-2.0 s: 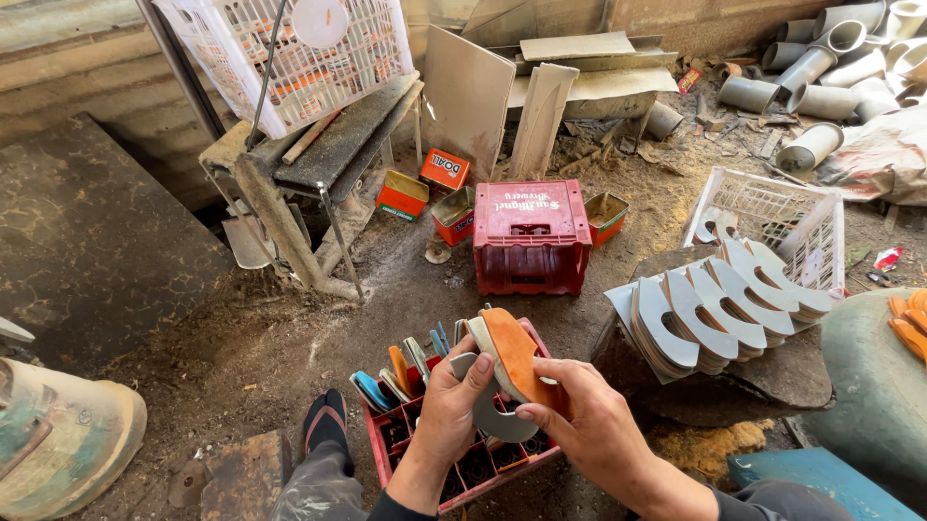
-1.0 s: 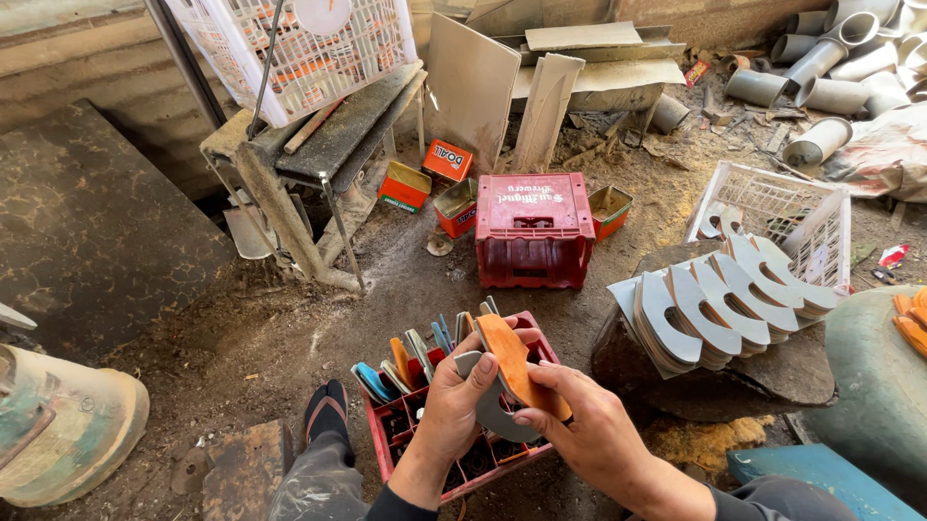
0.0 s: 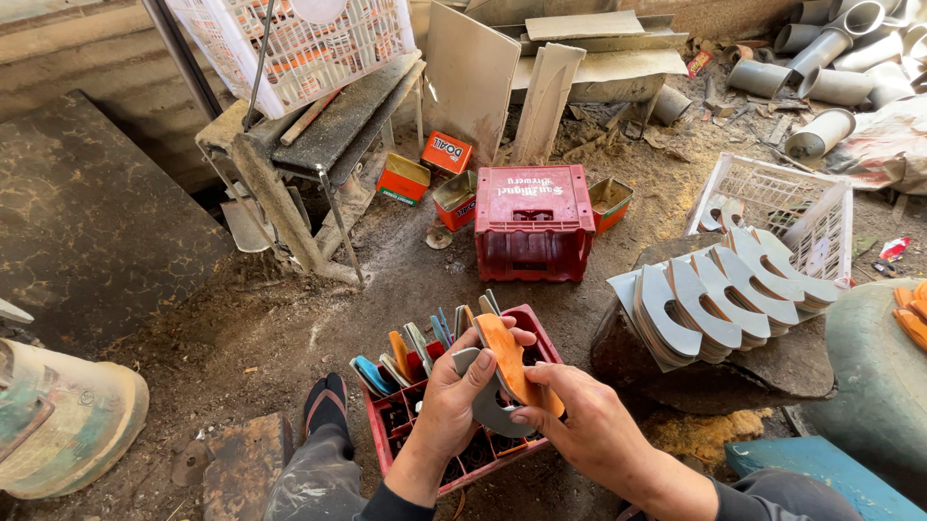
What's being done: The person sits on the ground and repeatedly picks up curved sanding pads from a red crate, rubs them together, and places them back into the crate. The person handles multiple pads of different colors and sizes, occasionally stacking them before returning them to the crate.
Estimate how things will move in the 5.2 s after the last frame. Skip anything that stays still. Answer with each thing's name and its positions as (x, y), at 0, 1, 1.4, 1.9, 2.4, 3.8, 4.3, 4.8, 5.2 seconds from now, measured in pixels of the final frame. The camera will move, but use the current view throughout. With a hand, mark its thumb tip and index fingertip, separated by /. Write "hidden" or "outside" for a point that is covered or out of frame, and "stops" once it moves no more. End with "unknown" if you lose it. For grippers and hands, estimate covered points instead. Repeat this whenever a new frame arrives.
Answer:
orange curved pad: (511, 363) (515, 377) (472, 360) (475, 364) (471, 367) (464, 378) (451, 377) (452, 377) (465, 376)
gray curved pad: (487, 408) (480, 389) (468, 408) (470, 408) (468, 404) (465, 410) (472, 377) (472, 379) (484, 382)
left hand: (486, 350)/(511, 320) (512, 394)/(523, 342) (424, 323)/(464, 303) (430, 323)/(474, 303) (427, 326)/(472, 305) (416, 327)/(468, 307) (410, 331)/(463, 315) (417, 328)/(464, 314) (424, 330)/(480, 316)
right hand: (518, 416)/(529, 369) (524, 411)/(529, 366) (518, 424)/(520, 359) (518, 430)/(519, 373) (515, 441)/(517, 366) (523, 451)/(518, 380) (504, 461)/(503, 394) (504, 449)/(494, 400) (508, 424)/(501, 412)

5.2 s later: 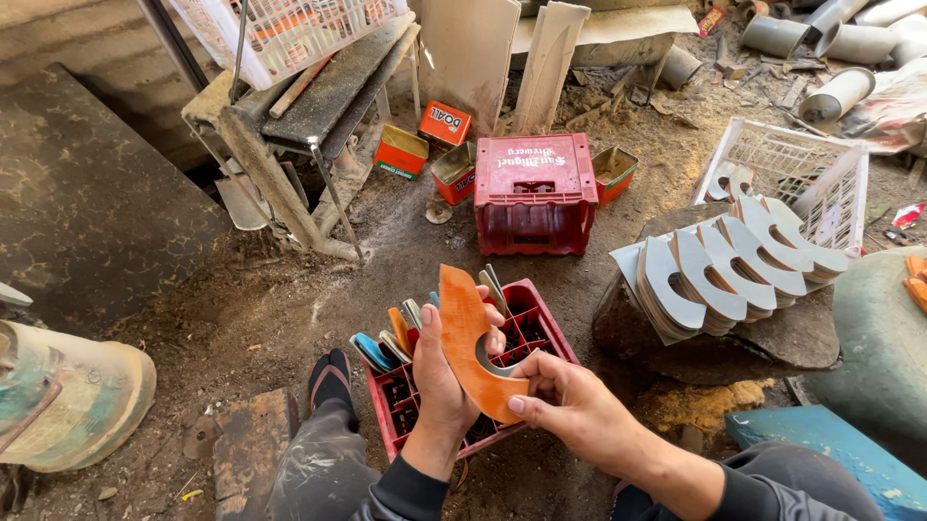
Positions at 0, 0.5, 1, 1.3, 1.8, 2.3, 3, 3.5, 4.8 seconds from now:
orange curved pad: (465, 352) (475, 360) (430, 341) (476, 342) (485, 319) (487, 317) (490, 313) (492, 315) hidden
gray curved pad: (485, 357) (492, 366) (538, 316) (520, 330) (516, 336) (513, 336) (513, 337) (514, 339) (468, 352)
left hand: (422, 306)/(480, 291) (443, 308)/(492, 296) (389, 291)/(439, 271) (445, 307)/(484, 287) (480, 316)/(514, 290) (480, 319)/(513, 289) (481, 325)/(515, 291) (485, 327)/(516, 292) (449, 303)/(468, 283)
right hand: (510, 399)/(502, 387) (522, 373)/(511, 331) (558, 330)/(547, 342) (527, 374)/(540, 346) (519, 383)/(533, 350) (517, 385)/(529, 350) (518, 384)/(530, 353) (521, 387)/(527, 353) (504, 414)/(505, 351)

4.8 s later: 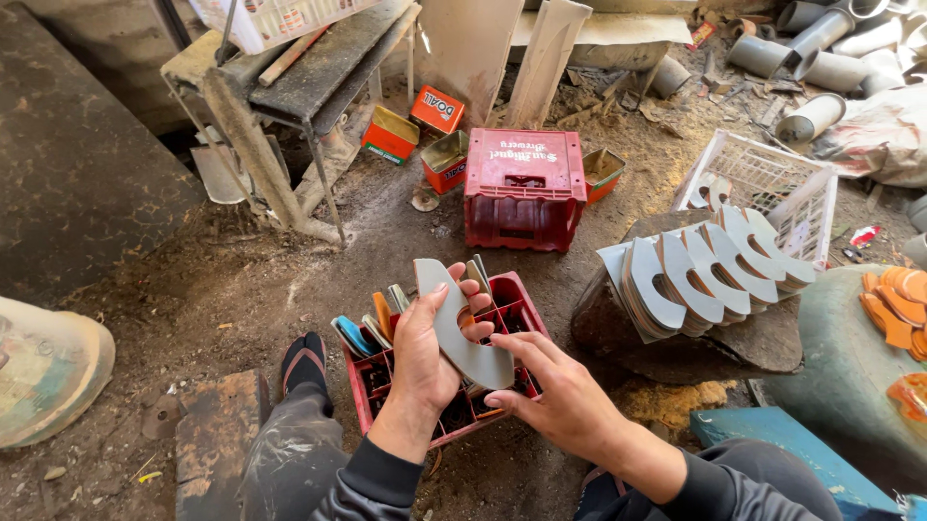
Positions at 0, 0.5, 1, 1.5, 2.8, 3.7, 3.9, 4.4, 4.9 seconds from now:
gray curved pad: (455, 337) (455, 338) (456, 344) (455, 343) (456, 347) (458, 360) (457, 360) (467, 363) (478, 373)
left hand: (438, 286)/(458, 268) (439, 286)/(459, 271) (444, 286)/(462, 279) (443, 287)/(463, 278) (444, 287)/(471, 281) (402, 276)/(464, 304) (407, 274)/(459, 308) (423, 279)/(469, 309) (467, 277)/(469, 328)
right hand: (488, 401)/(493, 338) (492, 398)/(496, 344) (494, 403)/(498, 348) (495, 403)/(497, 352) (490, 417)/(483, 358) (501, 379)/(492, 392) (500, 381)/(491, 393) (493, 377)/(500, 389) (490, 361)/(500, 392)

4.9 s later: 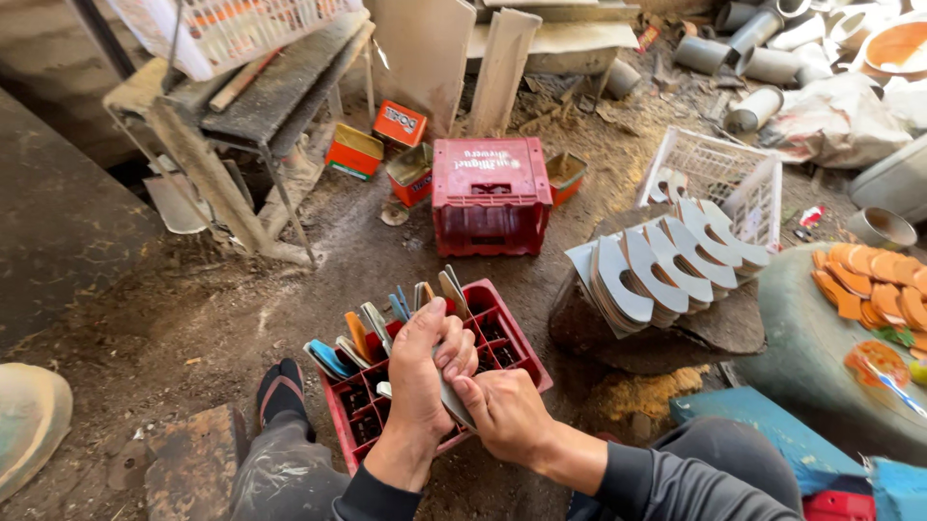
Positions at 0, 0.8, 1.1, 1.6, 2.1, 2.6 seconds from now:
gray curved pad: (450, 394) (457, 398) (445, 400) (479, 434) (476, 418) (501, 395)
left hand: (430, 298)/(437, 350) (420, 296)/(425, 343) (408, 291)/(408, 344) (480, 339)/(478, 372) (450, 308)/(443, 359) (438, 306)/(473, 343)
right hand: (462, 380)/(476, 409) (464, 376)/(466, 406) (460, 414)/(467, 421) (481, 445)/(481, 458) (486, 407)/(502, 446) (526, 387)/(525, 408)

